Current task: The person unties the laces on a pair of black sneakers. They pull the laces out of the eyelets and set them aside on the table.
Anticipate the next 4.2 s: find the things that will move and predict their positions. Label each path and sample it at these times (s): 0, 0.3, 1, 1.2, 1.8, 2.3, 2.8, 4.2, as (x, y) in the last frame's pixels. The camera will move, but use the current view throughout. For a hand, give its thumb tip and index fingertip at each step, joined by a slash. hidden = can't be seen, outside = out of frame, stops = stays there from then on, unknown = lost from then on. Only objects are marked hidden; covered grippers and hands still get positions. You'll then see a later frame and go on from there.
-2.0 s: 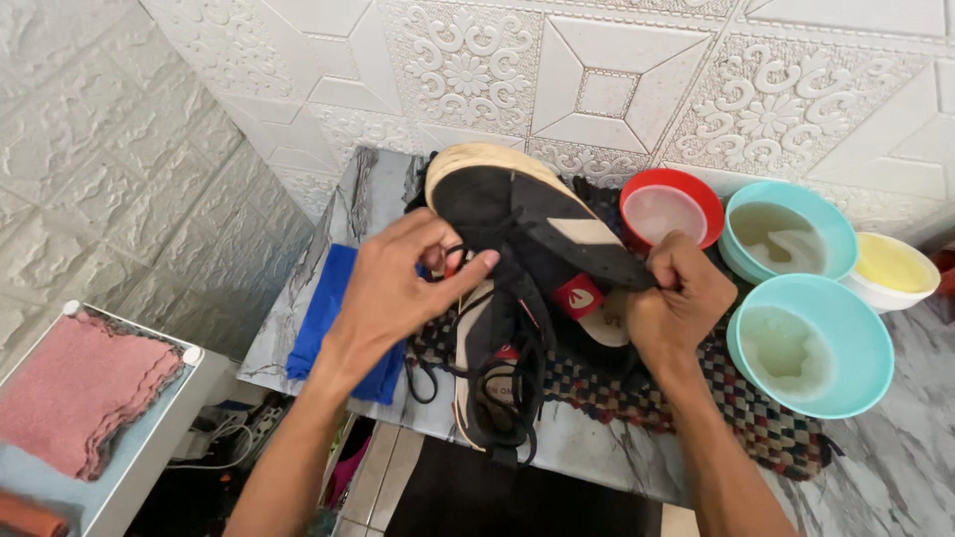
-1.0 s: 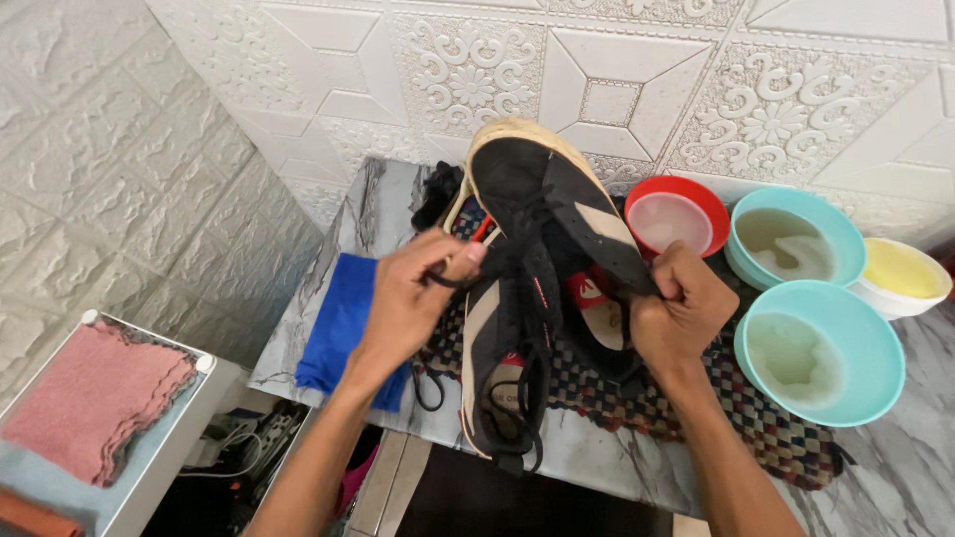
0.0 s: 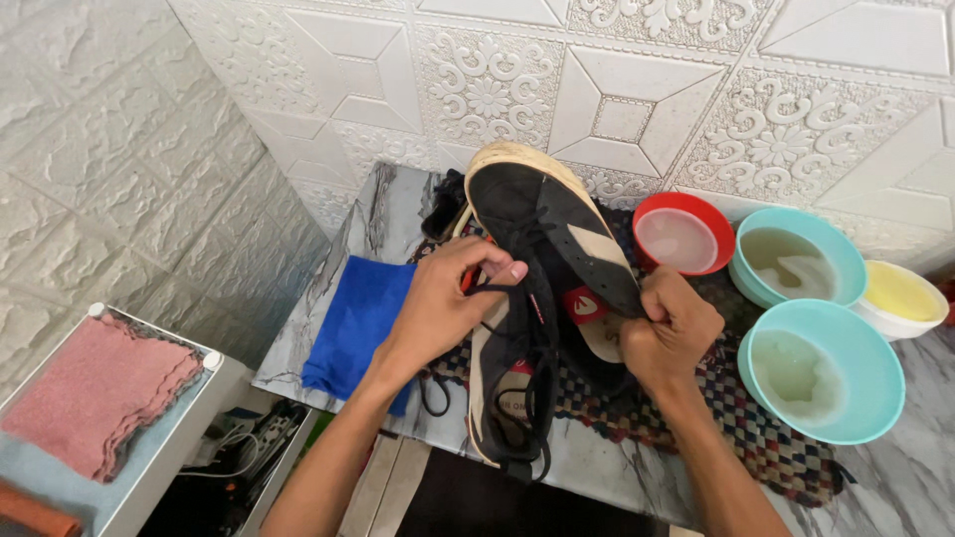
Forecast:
black shoelace: (492, 286) (449, 265) (506, 254) (509, 257) (525, 247) (522, 237) (528, 245) (501, 202)
left hand: (526, 273)/(513, 275) (432, 252)/(428, 254) (471, 387)/(535, 313) (473, 292)/(477, 295) (546, 233)/(527, 225) (538, 207)/(521, 220) (541, 217)/(546, 220) (469, 154)/(470, 148)
right hand: (639, 309)/(652, 328) (660, 296)/(667, 320) (637, 324)/(674, 324) (645, 327)/(673, 324) (638, 300)/(650, 320) (629, 302)/(642, 319) (635, 299)/(649, 319) (634, 303)/(648, 327)

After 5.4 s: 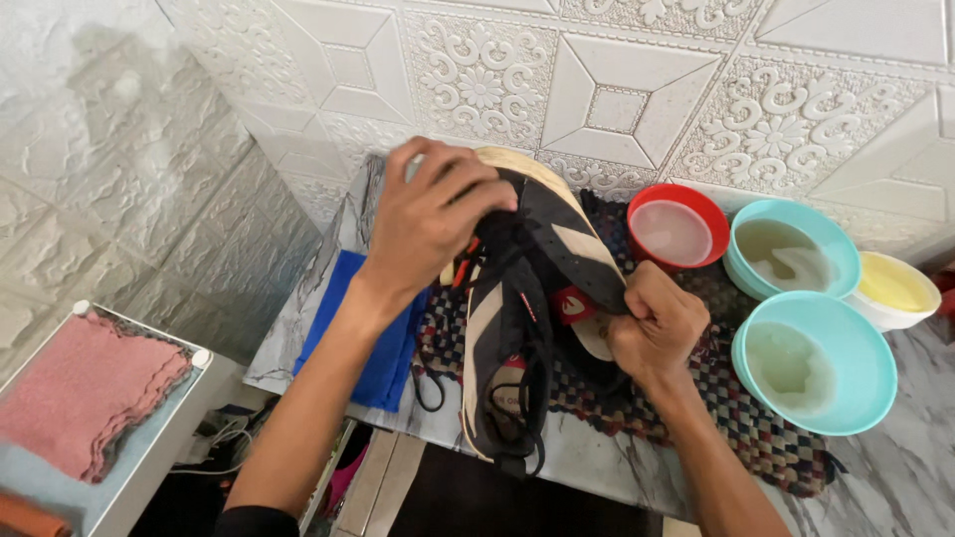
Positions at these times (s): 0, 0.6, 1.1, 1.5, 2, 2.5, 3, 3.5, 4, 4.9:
black shoelace: (507, 224) (463, 176) (495, 224) (490, 250) (382, 167) (472, 268) (510, 239) (520, 230) (505, 258) (447, 265)
left hand: (512, 192)/(510, 191) (414, 140)/(415, 137) (507, 197)/(506, 196) (518, 225)/(516, 217) (322, 118)/(329, 111) (481, 264)/(425, 312) (505, 256)/(513, 235) (524, 266)/(523, 220) (520, 268)/(499, 272) (452, 267)/(439, 271)
right hand: (628, 299)/(641, 326) (628, 300)/(640, 330) (627, 301)/(643, 329) (625, 295)/(640, 328) (632, 322)/(654, 323) (630, 297)/(639, 330) (629, 307)/(638, 337) (636, 298)/(643, 339) (654, 283)/(660, 325) (658, 276)/(668, 320)

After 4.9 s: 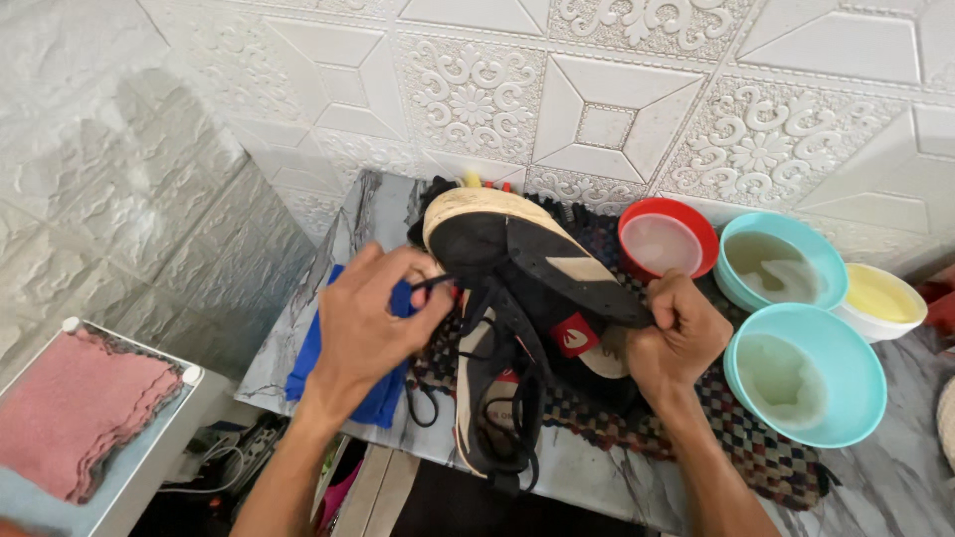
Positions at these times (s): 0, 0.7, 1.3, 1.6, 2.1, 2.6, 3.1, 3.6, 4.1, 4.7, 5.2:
black sneaker with cream sole: (537, 283) (538, 280) (546, 268) (547, 268) (544, 273) (543, 271) (575, 253) (545, 266) (539, 278) (540, 272) (550, 274)
black shoelace: (440, 280) (405, 275) (473, 285) (449, 284) (444, 288) (468, 296) (453, 268) (460, 296) (379, 266) (458, 290) (427, 300)
left hand: (444, 282)/(432, 286) (359, 229)/(355, 245) (483, 259)/(466, 273) (443, 243)/(444, 278) (412, 271)/(426, 251) (493, 274)/(481, 269) (444, 266)/(433, 246) (492, 263)/(485, 273) (351, 241)/(345, 283) (490, 270)/(482, 269) (426, 283)/(425, 289)
right hand: (648, 289)/(659, 333) (637, 292)/(646, 338) (622, 310)/(637, 342) (635, 311)/(644, 335) (633, 305)/(642, 344) (628, 312)/(641, 347) (650, 297)/(662, 336) (633, 306)/(646, 339) (641, 304)/(649, 351) (623, 312)/(646, 351) (648, 301)/(653, 339)

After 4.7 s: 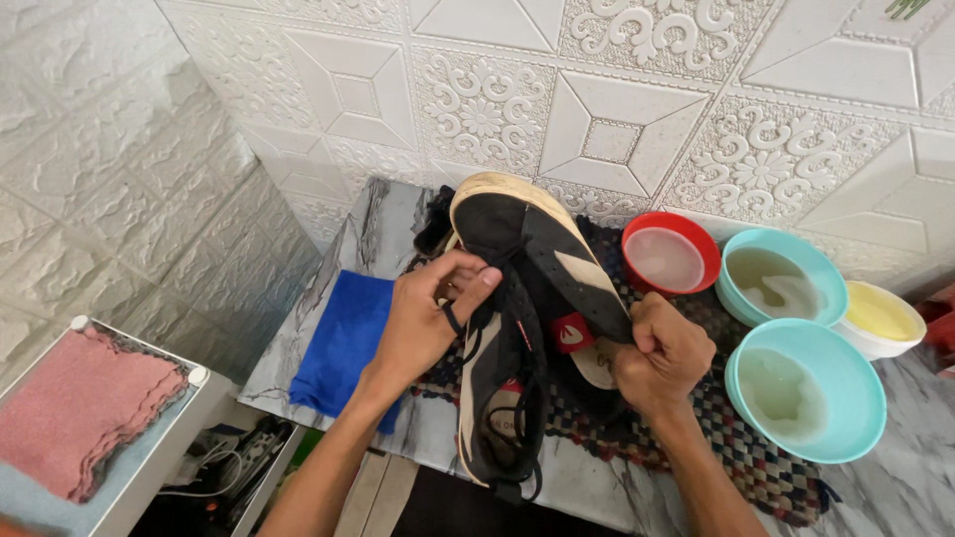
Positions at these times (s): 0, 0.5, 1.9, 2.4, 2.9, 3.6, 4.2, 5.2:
black sneaker with cream sole: (546, 280) (555, 283) (578, 287) (562, 283) (551, 297) (583, 276) (570, 289) (641, 424)
black shoelace: (466, 295) (434, 305) (274, 188) (442, 258) (447, 179) (471, 248) (408, 264) (349, 239)
left hand: (497, 277)/(489, 276) (434, 289)/(433, 294) (35, 94)/(71, 140) (461, 242)/(460, 185) (421, 154)/(428, 153) (503, 262)/(491, 235) (408, 240)/(404, 270) (315, 166)/(315, 212)
right hand: (627, 322)/(650, 360) (652, 311)/(657, 348) (670, 334)/(700, 327) (640, 318)/(664, 342) (632, 323)/(655, 347) (651, 319)/(683, 345) (649, 323)/(688, 343) (692, 480)/(760, 483)

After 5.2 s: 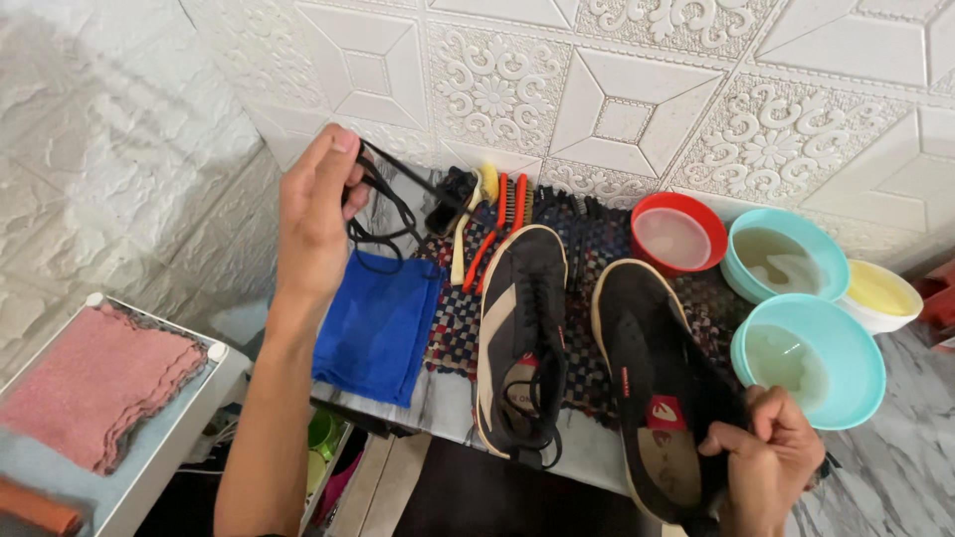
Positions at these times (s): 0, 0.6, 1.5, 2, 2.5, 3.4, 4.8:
black sneaker with cream sole: (522, 343) (522, 343) (522, 343) (522, 343) (525, 334) (555, 237) (589, 211)
black shoelace: (382, 209) (400, 113) (407, 204) stops
black shoelace: (534, 310) (534, 310) (534, 310) (534, 310) (540, 320) (566, 205) (590, 189)
left hand: (348, 136)/(346, 183) (383, 28)/(379, 83) (524, 246)/(527, 239) (552, 345)/(560, 326) (542, 342)/(536, 333) (598, 205)/(598, 207) (400, 130)/(406, 128)
right hand: (704, 447)/(772, 447) (686, 428)/(738, 433) (687, 419)/(698, 419) (692, 407)/(703, 391) (551, 367)/(557, 326) (590, 296)/(611, 190) (593, 274)/(641, 186)

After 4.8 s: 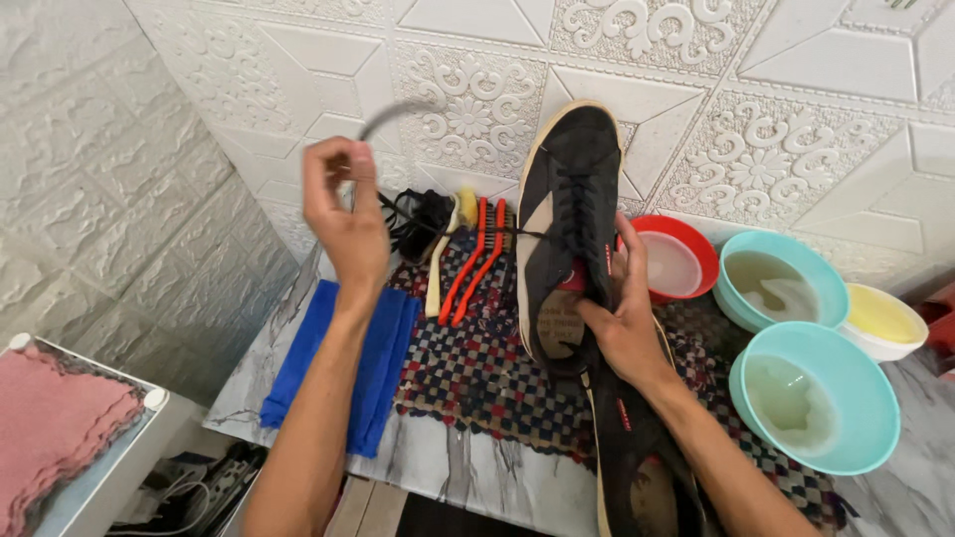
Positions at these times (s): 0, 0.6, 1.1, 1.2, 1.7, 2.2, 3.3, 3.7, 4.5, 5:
black sneaker with cream sole: (569, 236) (560, 235) (566, 236) (566, 233) (557, 235) (560, 235) (554, 235) stops
black shoelace: (567, 212) (568, 213) (574, 211) (574, 200) (555, 213) (556, 214) (553, 213) (543, 213) stops
left hand: (357, 150)/(364, 148) (573, 263)/(576, 253) (584, 258)/(624, 250) (588, 267)/(607, 256) (433, 148)/(441, 135) (520, 206)/(532, 207) (551, 259)/(550, 240) (555, 258)/(543, 260) (508, 194)/(517, 206) (528, 219)/(529, 211)
right hand: (575, 304)/(623, 208) (567, 299)/(611, 215) (564, 288)/(620, 210) (569, 284)/(618, 215) (559, 289)/(616, 213) (551, 295)/(614, 214) (552, 304)/(611, 214) (546, 309)/(599, 219) (552, 304)/(606, 219) (555, 298)/(606, 217)

